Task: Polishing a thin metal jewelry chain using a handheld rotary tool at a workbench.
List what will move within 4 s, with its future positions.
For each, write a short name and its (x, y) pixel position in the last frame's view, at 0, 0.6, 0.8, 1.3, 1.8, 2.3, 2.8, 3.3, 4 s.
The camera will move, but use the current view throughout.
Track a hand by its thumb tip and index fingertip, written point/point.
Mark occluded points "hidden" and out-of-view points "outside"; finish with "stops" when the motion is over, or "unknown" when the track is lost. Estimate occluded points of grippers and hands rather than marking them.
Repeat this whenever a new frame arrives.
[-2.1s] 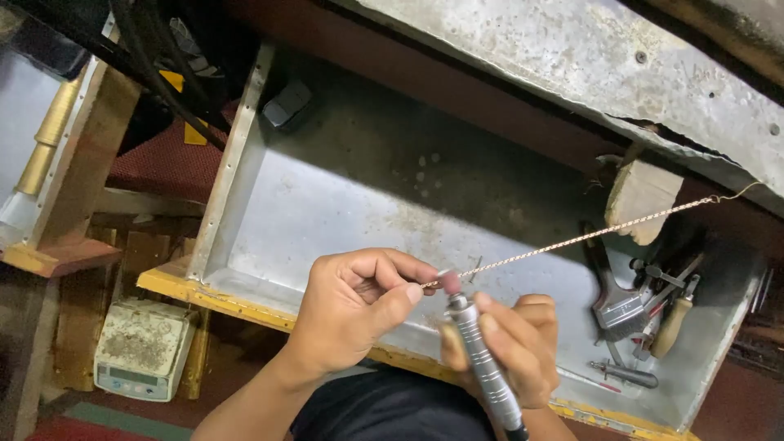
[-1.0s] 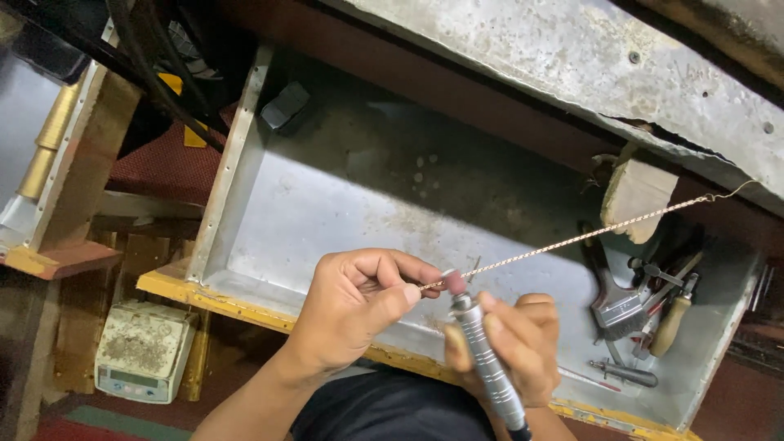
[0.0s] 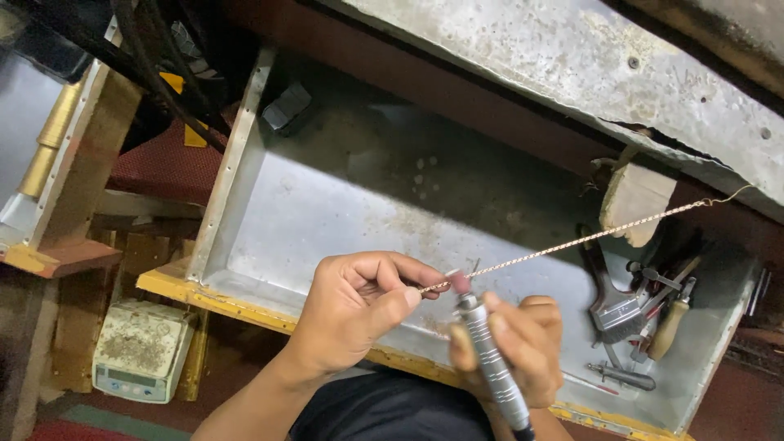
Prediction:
thin twisted gold chain: (564, 245) (560, 246) (560, 245) (562, 245) (564, 249) (530, 256) (500, 257) (577, 241) (734, 210)
silver rotary tool handpiece: (490, 361) (472, 366) (522, 347) (502, 355) (691, 375) (591, 287) (579, 283) (585, 286) (734, 320)
left hand: (419, 291)/(406, 312) (420, 289)/(402, 314) (422, 291)/(409, 312) (420, 290)/(407, 311) (424, 292)/(405, 317) (422, 297)/(401, 323) (431, 270)/(424, 288) (619, 218)/(613, 210) (713, 221)/(704, 228)
right hand: (456, 330)/(496, 326) (433, 337)/(475, 332) (493, 304)/(530, 307) (465, 323)/(504, 318) (669, 335)/(693, 341) (567, 265)/(551, 248) (545, 257)/(536, 247) (544, 252)/(539, 251) (756, 298)/(740, 289)

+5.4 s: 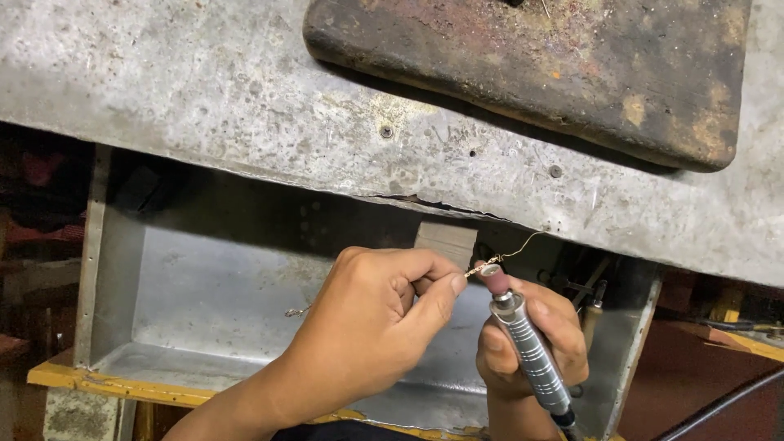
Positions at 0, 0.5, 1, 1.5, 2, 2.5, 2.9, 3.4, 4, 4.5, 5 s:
thin twisted gold chain: (472, 272) (469, 274) (468, 273) (467, 274) (460, 276) (461, 277) (461, 277) (458, 278) (454, 277) (452, 277) (475, 265)
silver rotary tool handpiece: (530, 352) (524, 348) (523, 346) (522, 346) (513, 350) (516, 346) (515, 345) (508, 347) (511, 342) (502, 346) (496, 351)
left hand: (459, 282)/(455, 315) (455, 282)/(449, 316) (456, 283)/(448, 316) (455, 282)/(452, 314) (453, 287)/(456, 311) (448, 284)/(442, 318) (447, 287)/(445, 315) (448, 287)/(442, 315) (441, 284)/(430, 328) (441, 285)/(431, 329) (441, 285)/(440, 323)
right hand: (497, 333)/(536, 308) (491, 328)/(527, 304) (490, 325)/(525, 300) (486, 324)/(521, 301) (474, 330)/(514, 308) (477, 321)/(519, 302) (478, 319)/(518, 301) (468, 320)/(510, 304) (472, 316)/(517, 298) (465, 320)/(504, 304) (460, 327)/(499, 309)

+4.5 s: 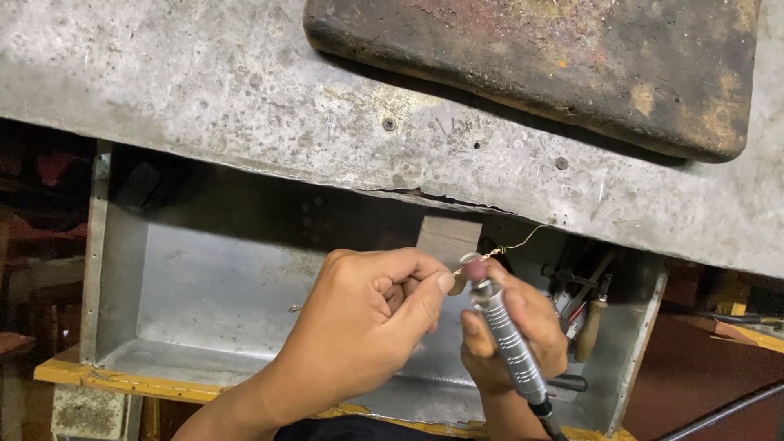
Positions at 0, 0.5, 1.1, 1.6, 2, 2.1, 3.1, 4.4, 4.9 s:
thin twisted gold chain: (457, 272) (480, 260) (481, 260) (457, 274) (458, 275) (441, 280) (444, 278) (439, 282) (440, 283)
silver rotary tool handpiece: (507, 342) (502, 346) (502, 346) (508, 343) (544, 350) (536, 352) (500, 347) (494, 349) (510, 343)
left hand: (446, 280)/(435, 324) (446, 280)/(445, 319) (446, 282)/(441, 322) (446, 281)/(438, 322) (448, 284)/(448, 305) (450, 292)/(452, 286) (430, 288)/(439, 293) stops
right hand: (469, 316)/(510, 299) (465, 322)/(504, 304) (465, 323)/(505, 307) (465, 317)/(511, 301) (511, 328)/(559, 308) (504, 337)/(546, 311) (465, 321)/(505, 303) (459, 327)/(495, 305) (476, 314)/(519, 298)

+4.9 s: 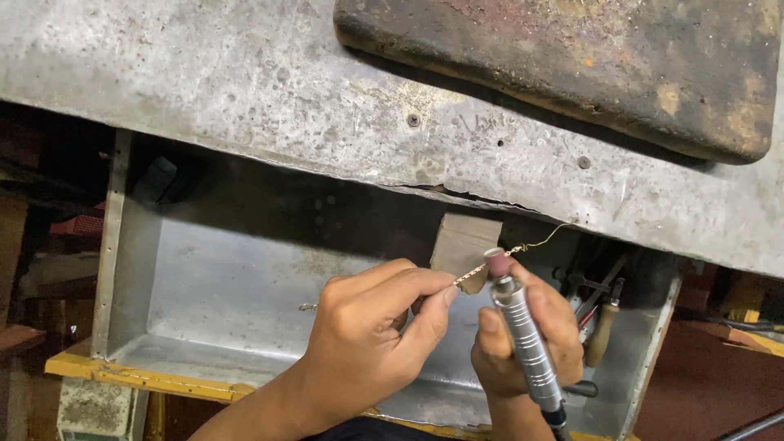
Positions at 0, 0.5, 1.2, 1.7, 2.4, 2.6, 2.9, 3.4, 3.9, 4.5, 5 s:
thin twisted gold chain: (459, 281) (457, 283) (458, 281) (453, 283) (450, 285) (454, 284) (454, 285) (453, 285) (451, 284) (449, 285) (440, 286)
silver rotary tool handpiece: (527, 343) (506, 351) (517, 347) (508, 351) (503, 354) (516, 350) (528, 345) (509, 356) (507, 360) (505, 355) (492, 359)
left hand: (445, 287)/(456, 291) (443, 286)/(453, 293) (444, 285)/(451, 289) (439, 288)/(443, 294) (439, 288)/(443, 294) (438, 288)/(446, 290) (439, 288)/(444, 290) (437, 289)/(441, 293) (436, 288)/(443, 294) (435, 291)/(442, 298) (429, 292)/(440, 291)
right hand: (492, 314)/(536, 298) (472, 329)/(511, 310) (484, 319)/(521, 301) (474, 321)/(514, 305) (468, 329)/(506, 312) (478, 321)/(516, 306) (494, 314)/(539, 293) (478, 333)/(514, 312) (476, 341)/(508, 318) (473, 325)/(510, 310) (455, 338)/(490, 319)

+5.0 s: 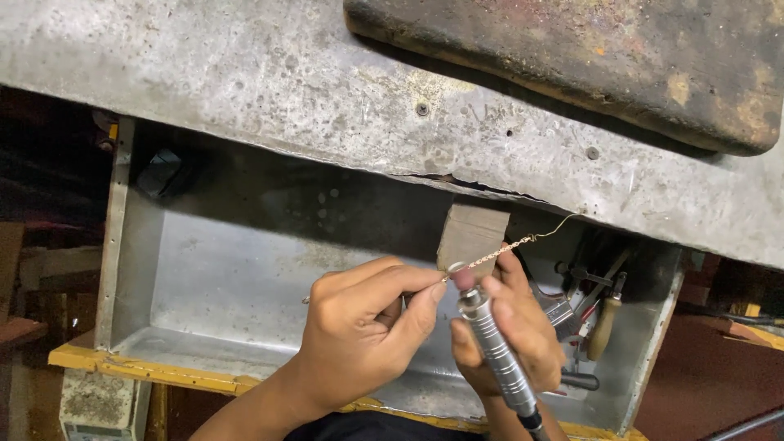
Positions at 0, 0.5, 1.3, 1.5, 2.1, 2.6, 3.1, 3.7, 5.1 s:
silver rotary tool handpiece: (497, 352) (506, 346) (511, 344) (509, 345) (509, 345) (492, 352) (506, 350) (528, 362) (520, 359)
left hand: (436, 284)/(446, 283) (434, 283)/(443, 287) (438, 285)/(444, 287) (437, 285)/(444, 286) (430, 287)/(437, 286) (426, 292)/(429, 295) (426, 291)/(433, 298) (434, 299)/(438, 297) (440, 297)/(431, 312)
right hand: (460, 331)/(496, 312) (473, 313)/(511, 301) (478, 316)/(517, 299) (473, 314)/(513, 299) (478, 320)/(517, 303) (454, 328)/(489, 310) (477, 325)/(515, 309) (503, 343)/(544, 323) (491, 336)/(529, 311)

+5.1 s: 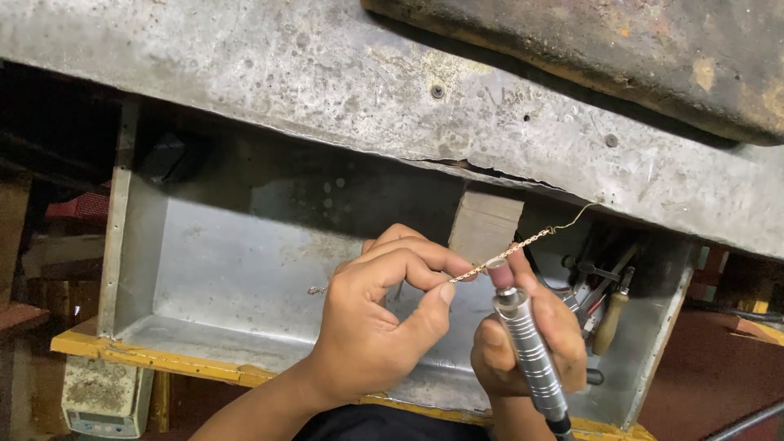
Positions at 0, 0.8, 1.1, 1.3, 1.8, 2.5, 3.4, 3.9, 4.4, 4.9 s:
thin twisted gold chain: (458, 278) (456, 278) (458, 278) (456, 278) (458, 279) (460, 277) (465, 282) (469, 280) (471, 284) (492, 301)
silver rotary tool handpiece: (530, 352) (514, 358) (529, 355) (514, 357) (523, 350) (578, 342) (490, 291) (511, 282) (603, 310) hidden
reddish-brown wooden drawer: hidden hidden hidden hidden hidden hidden (416, 171) (416, 171) (416, 171) (426, 231)
left hand: (452, 287)/(443, 302) (450, 284)/(439, 307) (451, 285)/(440, 304) (451, 284)/(440, 307) (453, 285)/(438, 304) (451, 288)/(439, 309) (450, 290)/(445, 313) (457, 288)/(451, 306) (459, 291)/(446, 316) (478, 312)/(470, 333)
right hand: (501, 329)/(540, 304) (481, 339)/(516, 314) (497, 342)/(541, 313) (484, 340)/(519, 314) (490, 333)/(532, 309) (570, 337)/(579, 300) (477, 279)/(472, 268) (470, 254)/(465, 251) (590, 216)/(565, 190) (576, 261)/(531, 229)

